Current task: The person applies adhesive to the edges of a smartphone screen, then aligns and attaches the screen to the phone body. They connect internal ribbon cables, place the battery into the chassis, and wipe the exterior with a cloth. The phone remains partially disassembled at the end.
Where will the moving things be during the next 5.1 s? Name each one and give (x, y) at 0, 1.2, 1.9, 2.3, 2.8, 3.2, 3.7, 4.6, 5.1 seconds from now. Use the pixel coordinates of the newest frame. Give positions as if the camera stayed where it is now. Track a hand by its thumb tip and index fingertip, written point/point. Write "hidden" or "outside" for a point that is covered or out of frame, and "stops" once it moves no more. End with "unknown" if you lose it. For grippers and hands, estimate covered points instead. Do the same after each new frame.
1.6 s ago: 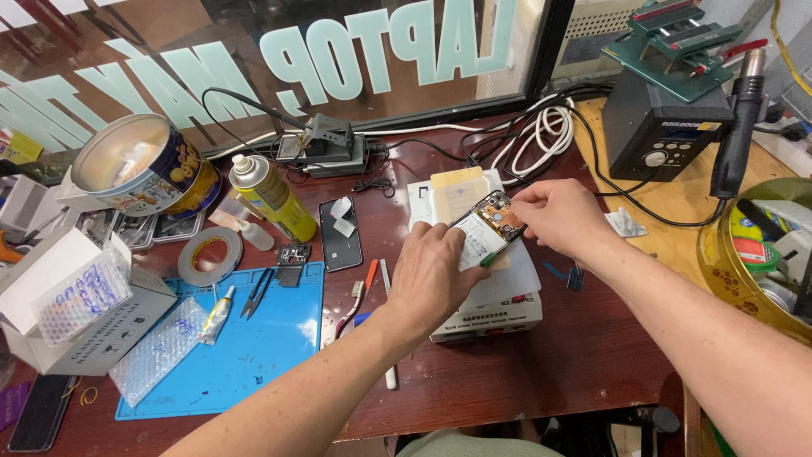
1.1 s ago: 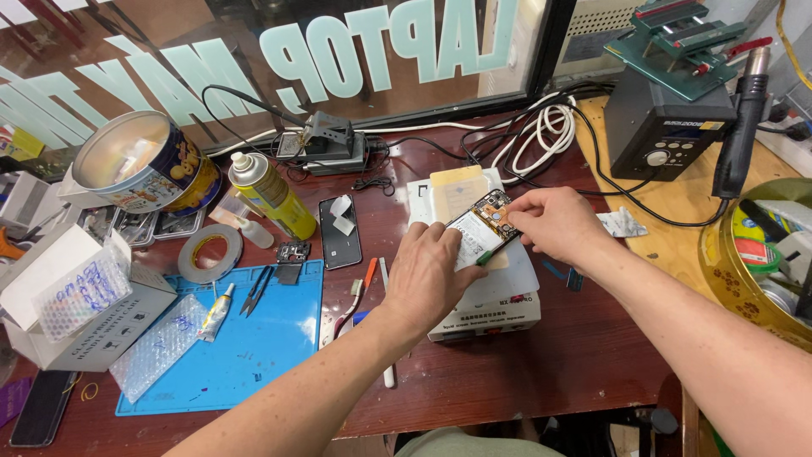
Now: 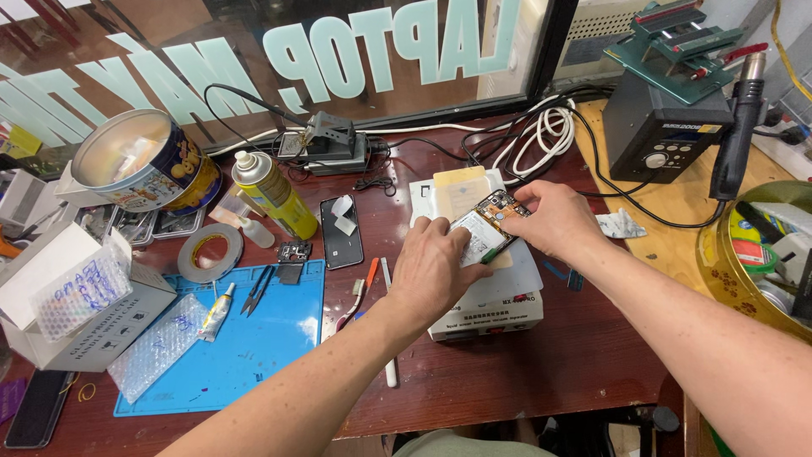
smartphone with exposed battery: (483, 231) (483, 230) (481, 223) (471, 231) (447, 202) (449, 172) (430, 169) (441, 193) (451, 208)
translucent white sheet: (497, 263) (497, 263) (501, 247) (494, 250) (488, 234) (501, 244) stops
left hand: (488, 276)/(461, 247) (487, 278)/(461, 248) (463, 233)/(460, 227) (453, 239)/(454, 237) (439, 222)/(441, 211) (441, 200)/(445, 178) (421, 180)/(425, 181) (426, 175)/(432, 169) (440, 182)/(447, 175)
right hand: (505, 225)/(519, 203) (506, 229)/(513, 200) (519, 199)/(524, 182) (514, 225)/(506, 191) (518, 234)/(521, 211) (480, 156)/(455, 168) (459, 175)/(443, 173) (446, 190)/(440, 181) (456, 177)/(450, 175)

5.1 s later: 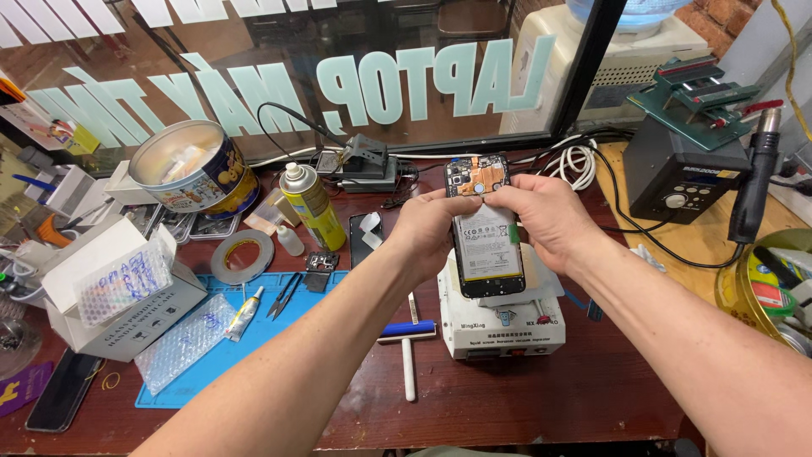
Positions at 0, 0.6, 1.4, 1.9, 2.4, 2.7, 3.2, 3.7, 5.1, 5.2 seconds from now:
smartphone with exposed battery: (485, 225) (486, 231) (496, 243) (517, 211) (502, 218) (492, 210) (387, 207) (227, 216) (245, 194) (249, 195)
small crumpled white cloth: (647, 256) (647, 256) (647, 256) (647, 256) (622, 261) (633, 274) (518, 131) (262, 167) (227, 187) (232, 191)
left hand: (476, 201)/(482, 195) (469, 204)/(476, 201) (490, 217)/(486, 217) (530, 242)/(512, 192) (495, 204)/(496, 191) (490, 193)/(486, 177) (381, 189)/(391, 184) (219, 200)/(233, 192) (243, 174)/(261, 172) (249, 175)/(271, 176)
right hand: (493, 196)/(486, 195) (501, 200)/(496, 200) (523, 178)/(515, 182) (527, 175)/(527, 184) (637, 273)/(619, 243) (641, 276)/(637, 270) (518, 137)/(523, 121) (294, 162)/(289, 155) (254, 184)/(258, 178) (259, 186)/(262, 179)

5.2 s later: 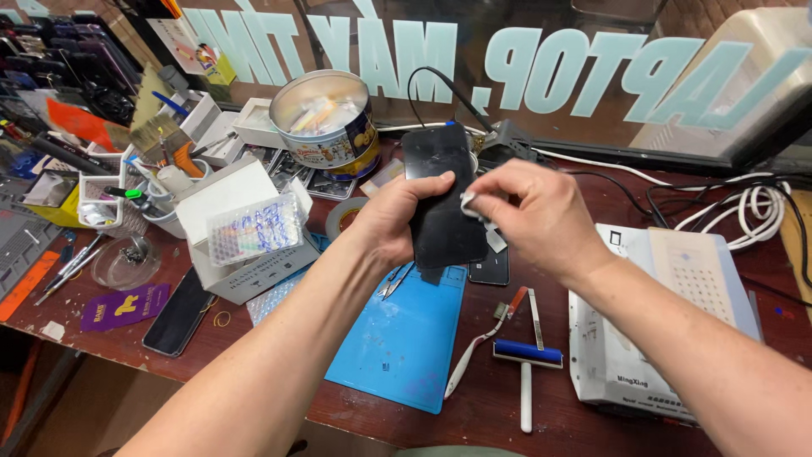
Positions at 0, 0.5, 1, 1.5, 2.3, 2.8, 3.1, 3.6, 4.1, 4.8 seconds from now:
smartphone with exposed battery: (444, 196) (467, 211) (460, 207) (472, 202) (461, 190) (446, 221) (413, 224) (382, 218) (408, 207) (455, 234)
small crumpled white cloth: (469, 203) (506, 242) (517, 255) (543, 211) (496, 246) (513, 206) (482, 154) (444, 153) (432, 118) (445, 200)
left hand: (454, 176)/(469, 179) (469, 190)/(484, 196) (466, 187)/(476, 193) (470, 179)/(485, 183) (467, 167)/(482, 175) (421, 173)/(468, 185) (373, 184)/(430, 189) (359, 193)/(407, 190) (387, 169)/(436, 178) (461, 185)/(482, 203)
right hand: (475, 195)/(476, 187) (515, 244)/(510, 236) (513, 258)/(508, 245) (537, 208)/(531, 204) (497, 255)/(495, 240) (515, 203)/(517, 195) (486, 159)/(484, 151) (456, 154)/(452, 150) (448, 126)/(448, 117) (446, 197)/(439, 188)

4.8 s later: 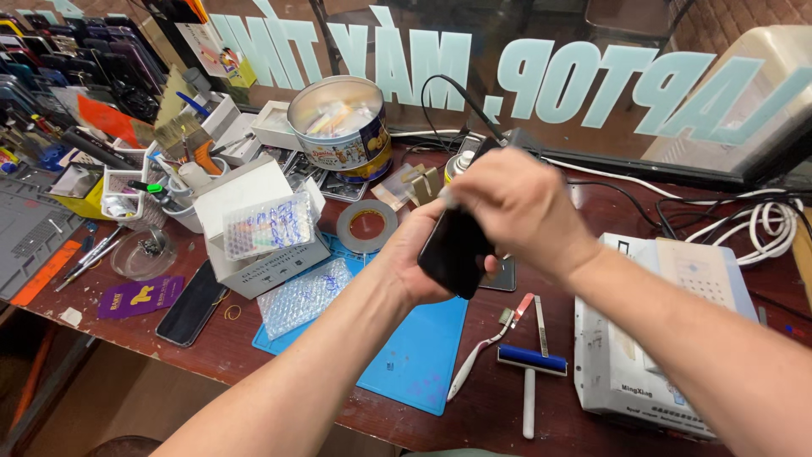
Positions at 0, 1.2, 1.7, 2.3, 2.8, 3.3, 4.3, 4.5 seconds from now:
smartphone with exposed battery: (459, 235) (471, 192) (456, 186) (437, 188) (462, 191) (467, 223) (414, 219) (417, 209)
small crumpled white cloth: (449, 198) (423, 244) (427, 238) (482, 234) (485, 222) (495, 194) (473, 157) (472, 157)
left hand: (466, 187)/(486, 205) (468, 177)/(478, 194) (426, 145)/(470, 167) (398, 151)/(458, 153) (460, 173)/(477, 181) (472, 223)/(487, 221) (417, 207)/(434, 213) (416, 198)/(433, 204)
right hand: (451, 197)/(444, 188) (446, 252)/(442, 240) (446, 242)/(445, 232) (489, 237)/(487, 228) (498, 222)/(495, 217) (507, 194)/(506, 191) (480, 154)/(481, 151) (475, 154)/(475, 151)

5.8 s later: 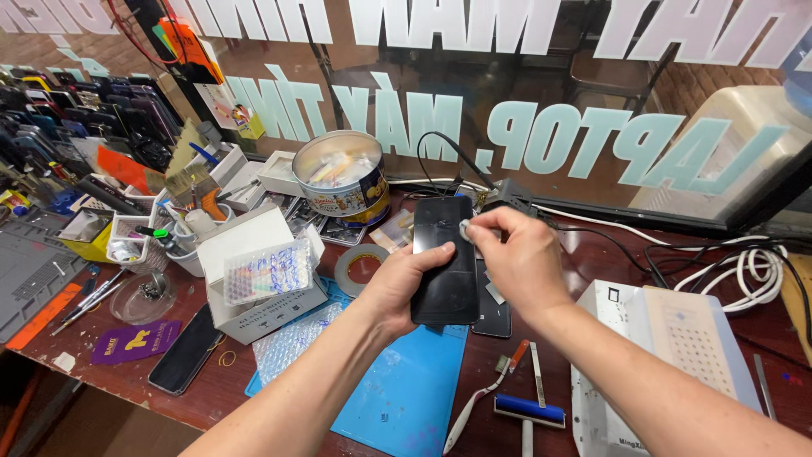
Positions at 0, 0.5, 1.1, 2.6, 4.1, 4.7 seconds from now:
smartphone with exposed battery: (444, 260) (488, 274) (507, 255) (467, 240) (492, 285) (451, 268)
small crumpled white cloth: (466, 230) (507, 212) (526, 203) (458, 288) (480, 245) (537, 304)
left hand: (452, 249)/(460, 246) (496, 259)/(501, 256) (508, 239)/(520, 246) (466, 222)/(488, 227) (462, 226)/(521, 259) (414, 222)/(480, 253)
right hand: (472, 222)/(476, 222) (523, 216)/(523, 213) (543, 206)/(545, 203) (476, 298)/(474, 290) (487, 248)/(483, 237) (533, 302)/(540, 298)

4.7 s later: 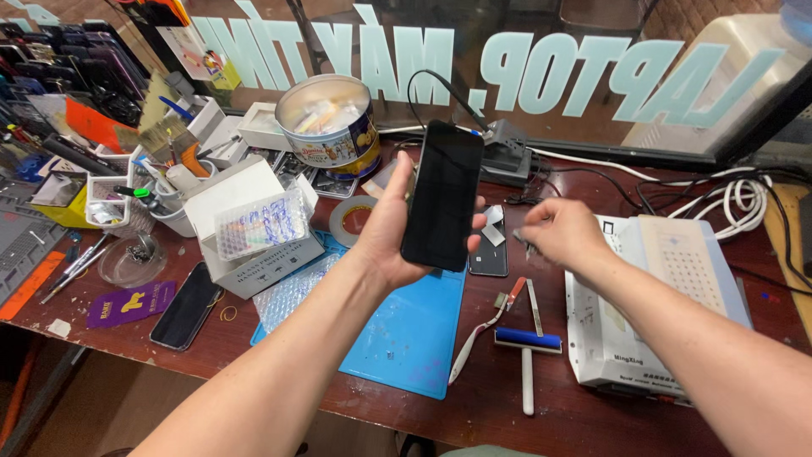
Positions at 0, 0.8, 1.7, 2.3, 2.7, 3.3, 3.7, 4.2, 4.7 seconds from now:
smartphone with exposed battery: (443, 197) (533, 214) (715, 209) (692, 262) (672, 271) (677, 274) (680, 279) stops
small crumpled white cloth: (525, 239) (485, 271) stops
left hand: (402, 150)/(471, 180) (523, 211)/(526, 199) (707, 246)/(695, 223) (683, 259)/(674, 246) (664, 268)/(648, 257) (672, 275)/(647, 262) (673, 280)/(640, 269) (671, 280)/(643, 276) (670, 288)/(629, 261)
right hand: (523, 234)/(529, 230) (542, 231)/(538, 229) (723, 210)/(695, 226) (749, 255)/(721, 252) (729, 259)/(699, 261) (701, 282)/(692, 271) (698, 286)/(699, 272) (693, 286)/(699, 265) (695, 282)/(690, 280)

